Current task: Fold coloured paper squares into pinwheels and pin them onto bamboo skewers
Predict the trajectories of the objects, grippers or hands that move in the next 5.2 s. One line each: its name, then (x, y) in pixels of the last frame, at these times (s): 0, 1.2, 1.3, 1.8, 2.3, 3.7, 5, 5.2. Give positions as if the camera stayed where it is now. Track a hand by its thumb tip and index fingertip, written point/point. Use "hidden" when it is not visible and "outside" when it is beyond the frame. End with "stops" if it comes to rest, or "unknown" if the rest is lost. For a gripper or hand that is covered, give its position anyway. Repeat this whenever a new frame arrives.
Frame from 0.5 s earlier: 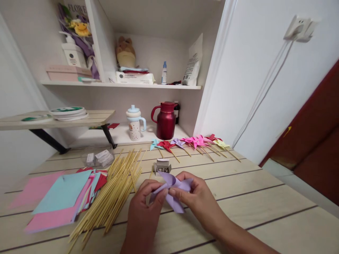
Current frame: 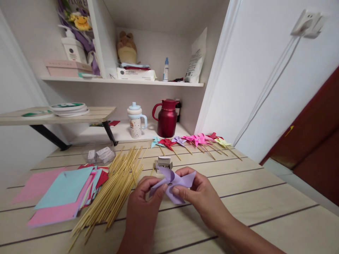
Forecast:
lavender paper pinwheel: (172, 186) (182, 182) (185, 174) (181, 175) (183, 174) (183, 179) (185, 196) (185, 194)
bamboo skewer: hidden hidden hidden hidden hidden hidden (163, 191) (148, 179)
left hand: (167, 185)/(165, 183) (171, 194)/(168, 180) (167, 189)/(162, 175) (101, 167)/(106, 162) (107, 180)/(109, 183) (109, 179)/(114, 184) (165, 186)/(165, 203) (151, 180)/(149, 170)
right hand: (173, 190)/(176, 179) (189, 177)/(185, 178) (191, 172)/(189, 172) (188, 173)/(187, 173) (189, 173)/(188, 173) (186, 176)/(185, 179) (195, 187)/(186, 191) (196, 184)/(187, 189)

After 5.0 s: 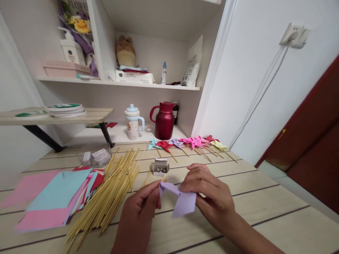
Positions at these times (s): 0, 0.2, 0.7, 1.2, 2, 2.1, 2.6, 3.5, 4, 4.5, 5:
lavender paper pinwheel: (180, 198) (180, 195) (184, 208) (179, 207) (177, 195) (176, 197) (183, 201) (188, 203) stops
bamboo skewer: (158, 193) (144, 180) (161, 192) (151, 191) (150, 177) (151, 177) (162, 185) (170, 192) (172, 193) stops
left hand: (161, 187)/(160, 205) (147, 181)/(145, 171) (163, 194)/(166, 193) (156, 188)/(159, 181) (151, 179)/(153, 174) (150, 179)/(151, 174) (159, 193)/(162, 186) (160, 203)/(165, 194) (162, 206)/(168, 195) stops
right hand: (190, 188)/(181, 192) (191, 186)/(182, 190) (194, 195)/(184, 199) (191, 193)/(181, 199) (186, 185)/(179, 190) (185, 188)/(179, 192) (192, 187)/(185, 193) (195, 188)/(189, 194) (192, 190)/(187, 195) stops

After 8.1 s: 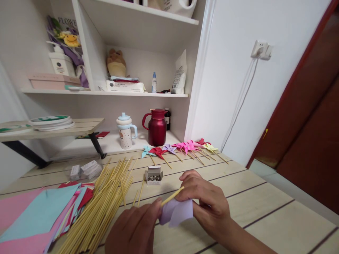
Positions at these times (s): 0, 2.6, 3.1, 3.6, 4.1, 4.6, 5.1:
lavender paper pinwheel: (176, 211) (185, 219) (184, 207) (181, 197) (174, 182) (149, 172) (142, 170)
bamboo skewer: (164, 202) hidden (159, 201) (162, 200) (161, 198) (146, 202) (144, 201)
right hand: (183, 195)/(177, 202) (192, 202)/(185, 206) (195, 194)/(186, 196) (193, 187)/(186, 191) (184, 175)/(186, 152) (181, 176)/(180, 192) (147, 221)/(146, 231)

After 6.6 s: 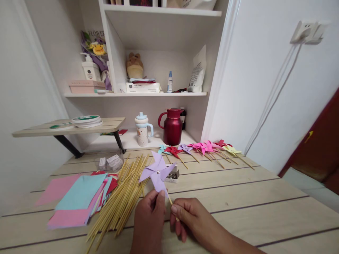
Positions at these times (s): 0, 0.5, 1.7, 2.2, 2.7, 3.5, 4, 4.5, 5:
lavender paper pinwheel: (158, 172) (160, 172) (208, 136) (196, 139) (195, 142) (194, 147) (193, 147) (193, 147) (186, 147)
bamboo skewer: (169, 198) (169, 196) (211, 156) (202, 153) (202, 155) (202, 159) (200, 158) (201, 159) (196, 159)
left hand: (166, 191)/(165, 209) (163, 187)/(161, 197) unknown
right hand: (169, 206)/(172, 226) (169, 205)/(172, 226) (210, 156)/(204, 166) (200, 158)/(201, 155) unknown

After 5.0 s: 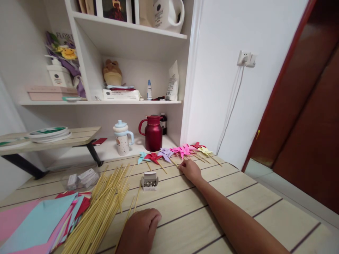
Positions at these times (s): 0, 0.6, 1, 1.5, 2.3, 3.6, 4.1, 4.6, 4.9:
lavender paper pinwheel: (166, 153) (166, 154) (166, 154) (169, 151) (173, 148) (169, 153) stops
bamboo skewer: (175, 164) (175, 165) (175, 165) (177, 162) (179, 159) (176, 163) stops

